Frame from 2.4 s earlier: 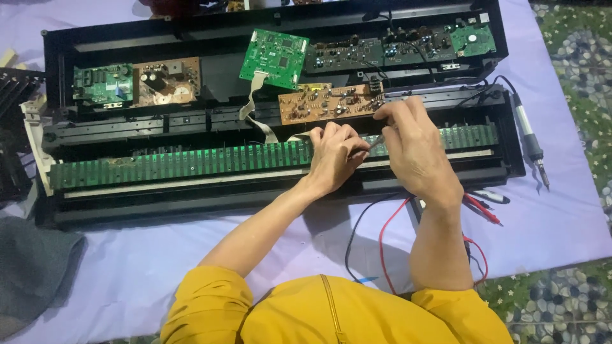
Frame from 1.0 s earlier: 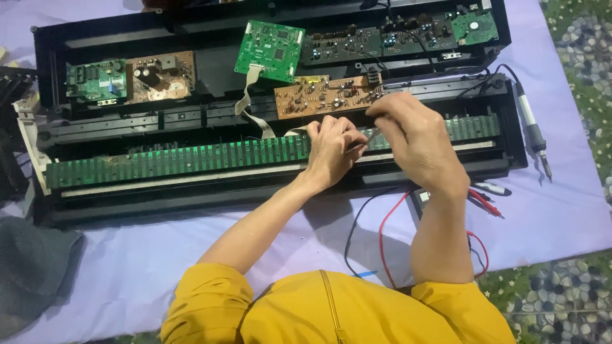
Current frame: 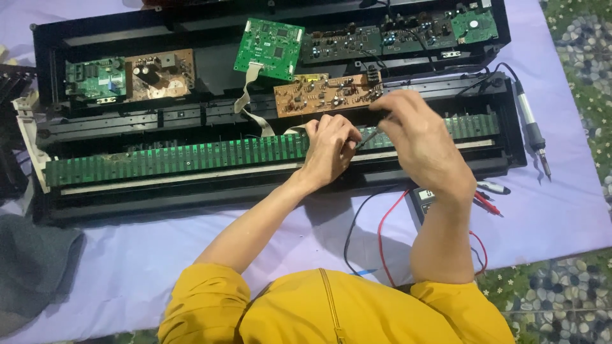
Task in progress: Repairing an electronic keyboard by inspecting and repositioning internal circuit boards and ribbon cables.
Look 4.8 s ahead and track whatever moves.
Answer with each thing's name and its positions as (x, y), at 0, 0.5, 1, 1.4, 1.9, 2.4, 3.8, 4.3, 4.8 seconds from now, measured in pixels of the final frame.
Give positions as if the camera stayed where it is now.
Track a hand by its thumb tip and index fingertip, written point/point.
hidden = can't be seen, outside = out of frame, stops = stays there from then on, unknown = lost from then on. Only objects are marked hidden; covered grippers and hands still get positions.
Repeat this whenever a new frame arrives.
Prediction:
left hand: (353, 144)/(357, 140) (360, 149)/(362, 140) (365, 143)/(360, 141) stops
right hand: (384, 117)/(372, 109) (382, 104)/(388, 104) (385, 106)/(399, 116) (385, 122)/(381, 114) (376, 124)/(372, 119) (383, 123)/(372, 118) (384, 109)/(388, 110) (378, 119)/(377, 118) (378, 123)/(371, 122)

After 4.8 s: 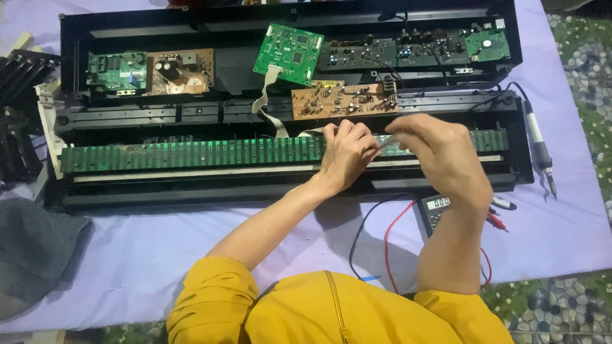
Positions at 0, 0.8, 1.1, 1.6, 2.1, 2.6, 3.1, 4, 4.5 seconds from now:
small metal screwdriver: (390, 140) (390, 137) (389, 140) (396, 139) (403, 132) (396, 143) (399, 142) (399, 141) (393, 121)
left hand: (378, 150)/(372, 148) (381, 163)/(377, 142) (381, 165)/(378, 141) (382, 160)/(375, 150) (385, 157)/(377, 150) (383, 153)/(377, 150) stops
right hand: (398, 132)/(391, 130) (395, 117)/(395, 115) (396, 119)/(394, 119) (405, 117)/(402, 115) (403, 121)/(394, 118) (398, 97)/(400, 139) (431, 95)/(409, 137) (437, 96)/(412, 134) (390, 94)/(391, 114)

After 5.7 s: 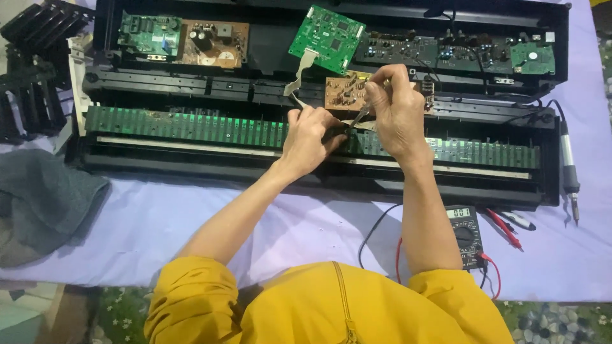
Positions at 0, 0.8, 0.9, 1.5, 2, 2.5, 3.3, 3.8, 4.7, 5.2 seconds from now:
small metal screwdriver: (363, 111) (363, 111) (362, 113) (362, 119) hidden hidden (352, 124) (357, 113) (355, 120) (354, 124)
left hand: (344, 137)/(341, 125) (344, 138)/(340, 126) (345, 139)/(340, 126) (345, 141)/(346, 129) (348, 136)/(346, 132) (354, 147)/(350, 130) (350, 137)/(348, 130) (347, 137)/(347, 132) (346, 139)/(344, 133) (348, 143)/(349, 128)
right hand: (368, 82)/(373, 79) (363, 81)/(371, 82) (362, 84)/(367, 87) (395, 68)/(373, 107) (382, 67)/(361, 94) (366, 87)/(356, 120) (366, 73)/(343, 105) (338, 96)/(356, 96) (345, 87)/(331, 94) (354, 105)/(350, 104)

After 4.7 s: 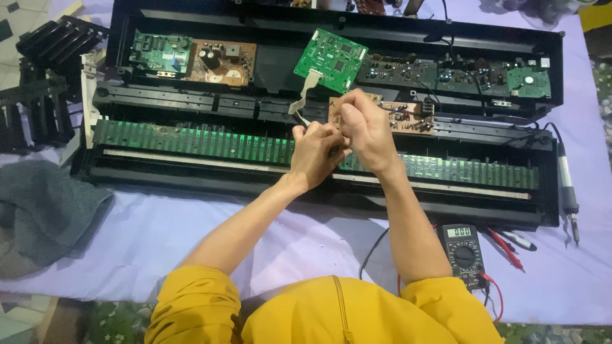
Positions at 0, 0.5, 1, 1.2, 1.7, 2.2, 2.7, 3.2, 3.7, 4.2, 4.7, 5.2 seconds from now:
right hand: (345, 107)/(332, 113) (354, 123)/(350, 122) (350, 116)/(351, 112) (357, 122)/(354, 118) (357, 133)/(339, 124) (352, 119)/(349, 120) (356, 114)/(350, 108) (360, 127)/(351, 116) (358, 123)/(353, 114) (350, 123)/(371, 120) (356, 125)/(364, 119) (360, 119)/(364, 116)

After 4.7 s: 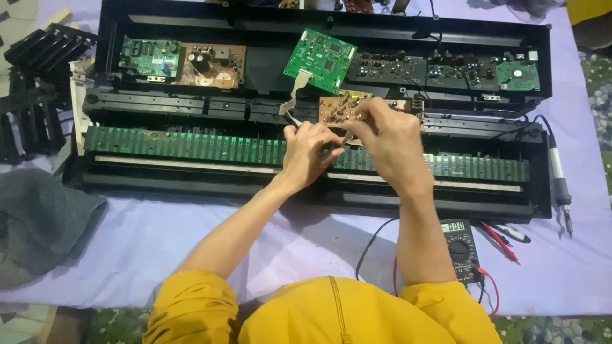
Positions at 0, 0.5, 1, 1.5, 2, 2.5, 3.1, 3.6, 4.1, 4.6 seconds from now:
left hand: (342, 151)/(341, 144) (341, 151)/(341, 144) (341, 151)/(339, 144) (340, 152)/(339, 144) (340, 152)/(338, 146) (341, 153)/(339, 145) (347, 157)/(342, 144) stops
right hand: (347, 123)/(355, 117) (351, 117)/(355, 114) (353, 123)/(349, 116) (349, 129)/(339, 117) (345, 124)/(341, 116) (342, 118)/(342, 114) (340, 120)/(338, 119) (359, 111)/(357, 113) (361, 111)/(361, 110) (356, 111)/(359, 110)

